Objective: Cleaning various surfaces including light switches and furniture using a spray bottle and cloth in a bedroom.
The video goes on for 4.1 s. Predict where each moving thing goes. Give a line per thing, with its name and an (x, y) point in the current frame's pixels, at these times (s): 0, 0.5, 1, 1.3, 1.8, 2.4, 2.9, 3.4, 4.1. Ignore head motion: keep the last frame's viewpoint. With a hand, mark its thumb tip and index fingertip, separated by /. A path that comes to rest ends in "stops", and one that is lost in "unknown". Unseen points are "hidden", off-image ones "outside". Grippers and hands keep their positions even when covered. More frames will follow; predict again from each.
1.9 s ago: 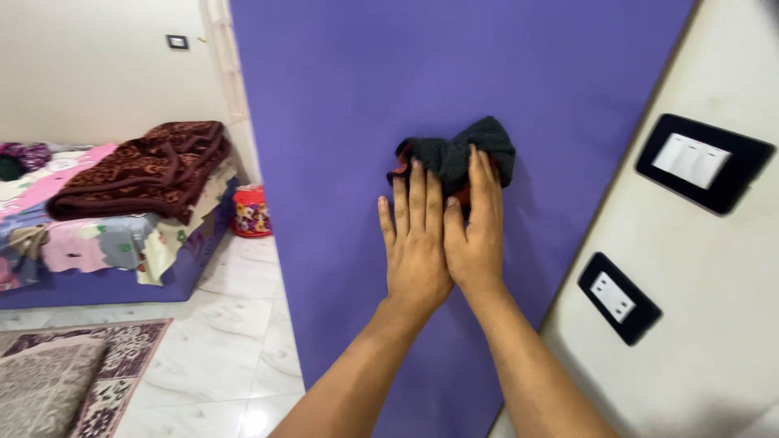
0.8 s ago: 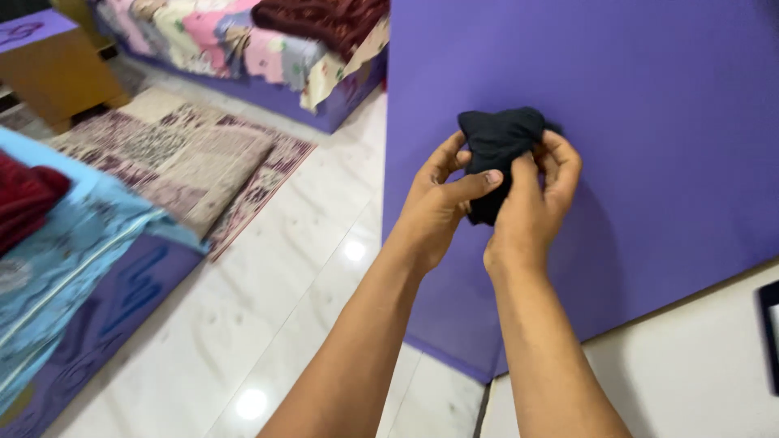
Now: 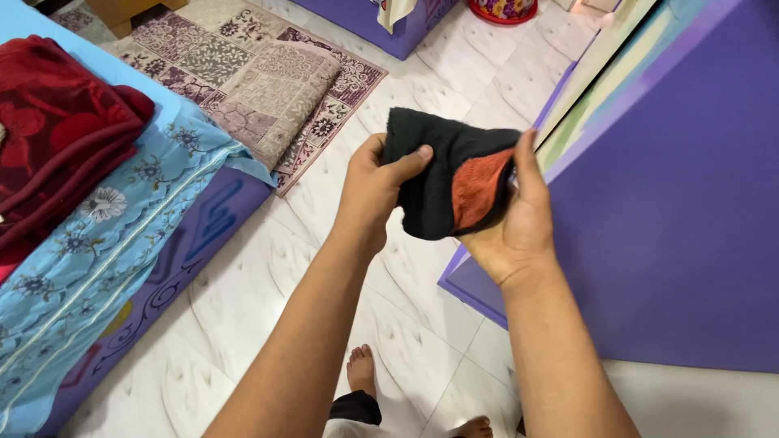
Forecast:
dark cleaning cloth: (448, 173) (394, 116) (373, 183) (411, 229) (490, 309) (575, 423) outside outside outside
left hand: (431, 149)/(422, 147) (390, 95)/(382, 87) (361, 142)/(373, 151) (403, 204)/(409, 204) (489, 292)/(457, 261) (573, 413)/(560, 399) outside outside outside
right hand: (537, 129)/(456, 135) (421, 139)/(428, 134) (428, 194)/(430, 188) (422, 216)/(418, 208) (500, 311)/(502, 289) (592, 425)/(583, 413) outside outside outside

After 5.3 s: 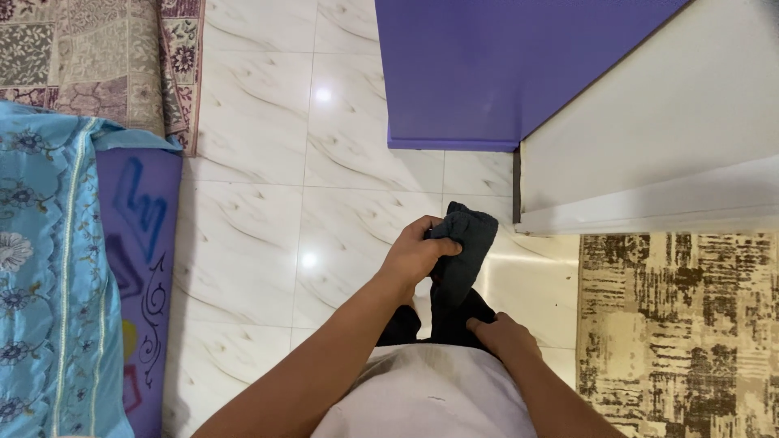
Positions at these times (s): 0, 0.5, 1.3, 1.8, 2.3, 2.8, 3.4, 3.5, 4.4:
dark cleaning cloth: (464, 249) (465, 250) (467, 243) (465, 238) (465, 236) (489, 210) (507, 170) (498, 169) (304, 144)
left hand: (457, 248)/(454, 234) (458, 250)/(456, 236) (460, 240)/(456, 229) (457, 236)/(453, 225) (458, 232)/(454, 222) (482, 206)/(474, 197) (498, 165)/(489, 161) (490, 165)/(479, 160) (290, 139)/(293, 132)
right hand: (467, 325)/(492, 323) (468, 323)/(484, 322) (469, 322)/(487, 313) (470, 317)/(483, 317) (466, 317)/(485, 317) (484, 302)/(499, 308) (506, 286)/(520, 292) (503, 282)/(518, 288) (385, 237)/(409, 233)

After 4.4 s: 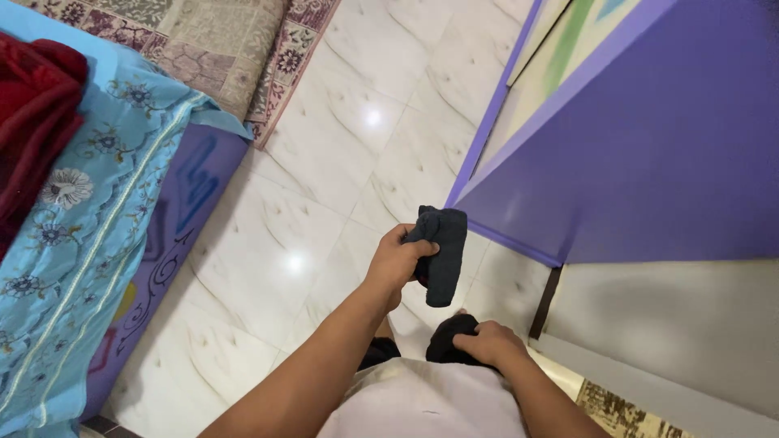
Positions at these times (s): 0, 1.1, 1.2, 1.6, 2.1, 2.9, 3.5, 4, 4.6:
dark cleaning cloth: (442, 253) (355, 36) (352, 17) outside outside outside outside outside outside
left hand: (435, 247)/(431, 234) (348, 25)/(340, 28) (345, 7)/(339, 11) outside outside outside outside outside outside
right hand: (455, 344)/(473, 344) (418, 197)/(428, 208) (411, 173)/(419, 179) outside outside outside outside outside outside

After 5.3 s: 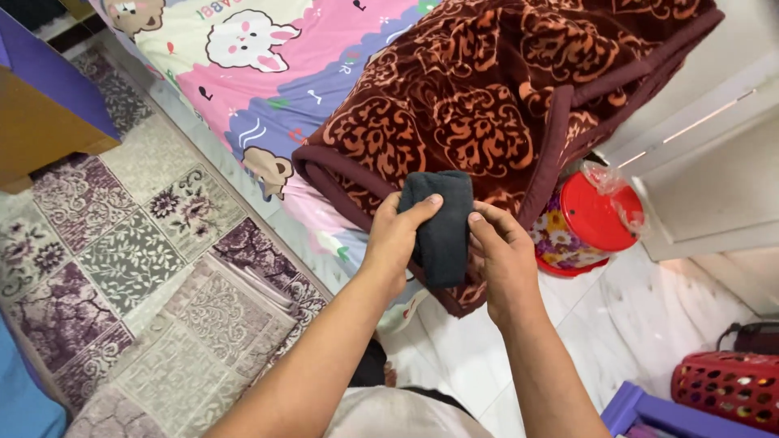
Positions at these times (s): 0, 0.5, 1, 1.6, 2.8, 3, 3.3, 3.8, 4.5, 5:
dark cleaning cloth: (439, 226) (438, 174) (480, 179) (525, 201) outside outside outside outside outside outside
brown patterned blanket: (487, 116) (487, 116) (465, 125) (480, 105) (507, 91) stops
white door leaf with latch handle: (745, 277) (745, 277) (745, 277) (745, 277) (745, 277) (745, 277) (745, 277) (745, 277) (745, 277) outside
left hand: (438, 199)/(434, 198) (418, 144)/(428, 152) (464, 151)/(467, 157) (518, 170)/(520, 177) outside outside outside outside outside outside
right hand: (475, 218)/(469, 208) (496, 181)/(501, 180) (510, 203)/(512, 212) (524, 262)/(520, 255) outside outside outside outside outside outside

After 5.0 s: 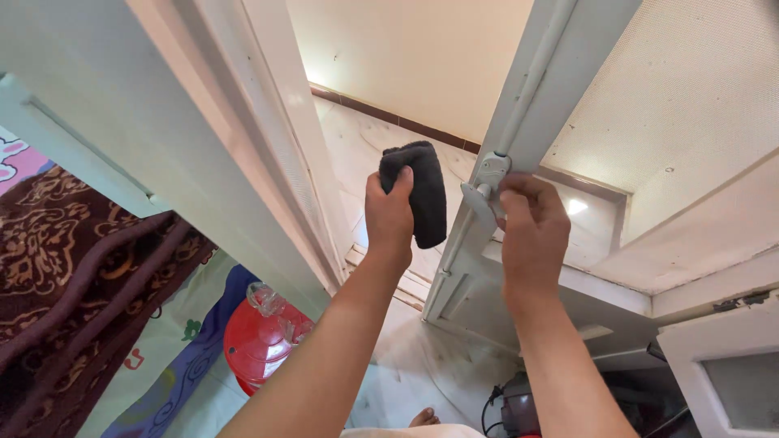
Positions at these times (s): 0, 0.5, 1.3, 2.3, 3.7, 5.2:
dark cleaning cloth: (419, 192) (410, 191) (379, 212) (400, 248) (379, 242) (411, 220)
white door leaf with latch handle: (590, 219) (584, 227) (552, 248) (461, 341) outside (628, 365)
left hand: (407, 167)/(402, 172) (400, 161)/(397, 163) (372, 184)/(375, 185) (390, 216)/(400, 220) (378, 215)/(378, 214) (404, 197)/(404, 194)
right hand: (510, 191)/(505, 184) (488, 198)/(487, 212) (449, 229)/(478, 247) (456, 405)/(461, 401) (484, 361)/(586, 367) (490, 169)/(502, 156)

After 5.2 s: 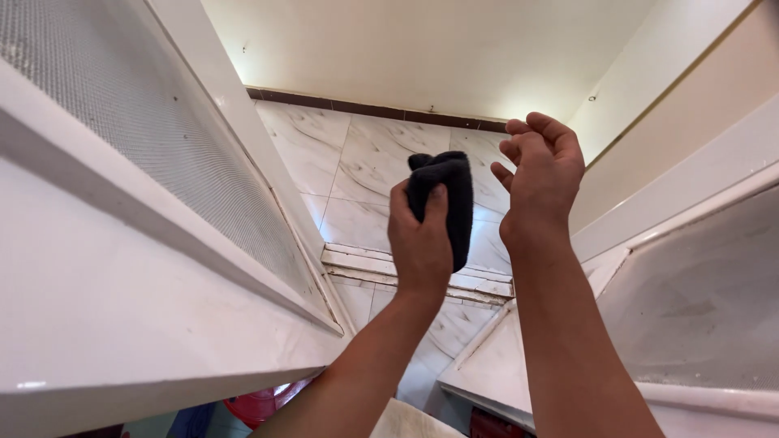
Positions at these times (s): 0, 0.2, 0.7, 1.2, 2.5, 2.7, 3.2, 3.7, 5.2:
dark cleaning cloth: (447, 207) (478, 176) (523, 134) (536, 142) (565, 171) (569, 179) (536, 189) (512, 166) outside
left hand: (437, 185)/(428, 181) (470, 153)/(460, 152) (515, 103)/(502, 111) (534, 112)/(521, 115) (566, 140)/(565, 143) (567, 152)/(567, 154) (529, 165)/(530, 166) (504, 144)/(504, 146) outside
right hand: (521, 134)/(527, 118) (533, 122)/(537, 103) (556, 121)/(561, 104) (582, 131)/(580, 117) (650, 159)/(641, 150) (642, 168)/(634, 160) (623, 173)/(614, 167) (611, 166)/(605, 166) outside

